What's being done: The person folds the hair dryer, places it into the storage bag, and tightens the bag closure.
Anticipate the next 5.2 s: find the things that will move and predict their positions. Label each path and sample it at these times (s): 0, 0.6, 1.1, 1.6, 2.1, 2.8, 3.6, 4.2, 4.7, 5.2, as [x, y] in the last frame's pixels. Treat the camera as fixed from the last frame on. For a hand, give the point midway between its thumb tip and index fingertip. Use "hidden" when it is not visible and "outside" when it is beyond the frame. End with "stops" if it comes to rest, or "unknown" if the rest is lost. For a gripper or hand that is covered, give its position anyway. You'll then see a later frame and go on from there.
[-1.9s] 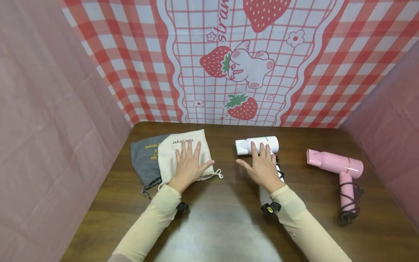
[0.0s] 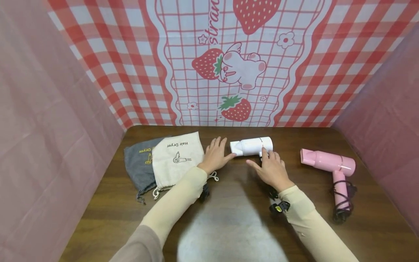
white folding hair dryer: [255, 147] [255, 147] [255, 147] [258, 147] [258, 148] [255, 145] [246, 144] [232, 147] [222, 152] [220, 155]
left hand: [234, 145] [241, 145] [246, 145] [249, 146] [248, 147] [244, 145] [236, 145] [222, 150] [213, 155] [211, 155]
right hand: [259, 153] [266, 156] [269, 163] [269, 170] [270, 170] [267, 167] [261, 165] [249, 167] [243, 171] [242, 173]

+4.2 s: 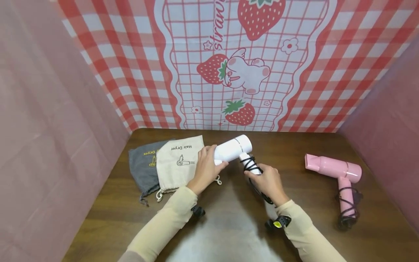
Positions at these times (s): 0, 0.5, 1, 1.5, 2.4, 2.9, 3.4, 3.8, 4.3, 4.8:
white folding hair dryer: [235, 150] [225, 155] [223, 158] [220, 165] [213, 177] [212, 177] [210, 180] [211, 181] [212, 178] [213, 177]
left hand: [226, 153] [217, 158] [214, 158] [219, 154] [222, 159] [222, 159] [223, 160] [224, 160] [223, 157] [224, 156]
right hand: [253, 170] [246, 174] [245, 176] [242, 181] [239, 185] [242, 188] [240, 190] [241, 191] [240, 187] [239, 186]

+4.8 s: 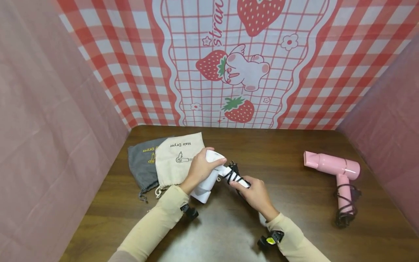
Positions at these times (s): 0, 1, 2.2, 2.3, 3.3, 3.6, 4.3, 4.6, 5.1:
white folding hair dryer: [212, 174] [218, 172] [219, 173] [219, 173] [221, 174] [227, 170] [232, 169] [233, 170] [234, 172]
left hand: [223, 153] [221, 148] [213, 149] [213, 149] [215, 154] [214, 155] [206, 166] [199, 170] [194, 178]
right hand: [238, 184] [237, 174] [233, 170] [234, 170] [236, 170] [241, 166] [249, 165] stops

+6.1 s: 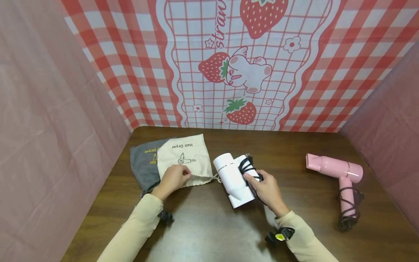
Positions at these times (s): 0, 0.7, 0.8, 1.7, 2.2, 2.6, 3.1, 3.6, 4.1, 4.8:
white folding hair dryer: [234, 178] [229, 184] [228, 185] [222, 191] [221, 191] [223, 189] [223, 188] [225, 187] [225, 183] [223, 180]
cream drawstring storage bag: [185, 160] [187, 159] [188, 159] [203, 157] [209, 159] [210, 160] [208, 160] [208, 160] [208, 160] [211, 162]
left hand: [196, 175] [201, 155] [203, 153] [224, 158] [226, 161] [219, 170] [218, 175] [217, 173] [220, 173] [227, 175]
right hand: [251, 174] [244, 178] [243, 178] [236, 186] [232, 183] [235, 182] [236, 184] [245, 189] [245, 186] [231, 176]

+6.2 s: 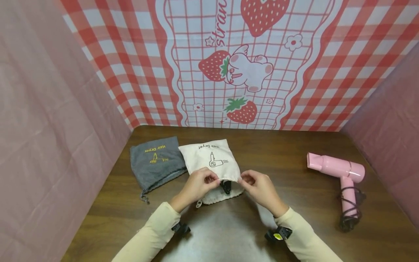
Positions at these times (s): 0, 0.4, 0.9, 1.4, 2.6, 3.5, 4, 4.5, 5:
cream drawstring storage bag: [211, 167] [212, 167] [212, 166] [214, 165] [215, 167] [214, 165] [215, 165] [215, 161] [217, 160]
left hand: [222, 182] [224, 182] [219, 184] [204, 185] [201, 190] [180, 186] [191, 167] [191, 155] [178, 158]
right hand: [243, 179] [231, 180] [242, 176] [253, 175] [249, 187] [280, 185] [272, 169] [264, 155] [283, 151]

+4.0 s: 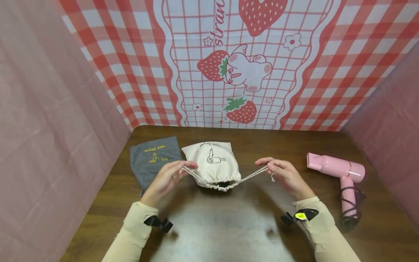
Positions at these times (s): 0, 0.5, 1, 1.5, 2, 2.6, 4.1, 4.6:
cream drawstring storage bag: [213, 164] [213, 161] [215, 160] [217, 160] [227, 159] [272, 176] [263, 152] [263, 152]
left hand: [190, 167] [189, 154] [177, 158] [183, 158] [202, 150] [254, 169] [232, 150] [231, 150]
right hand: [271, 169] [263, 155] [282, 150] [282, 149] [293, 148] [333, 182] [315, 169] [318, 175]

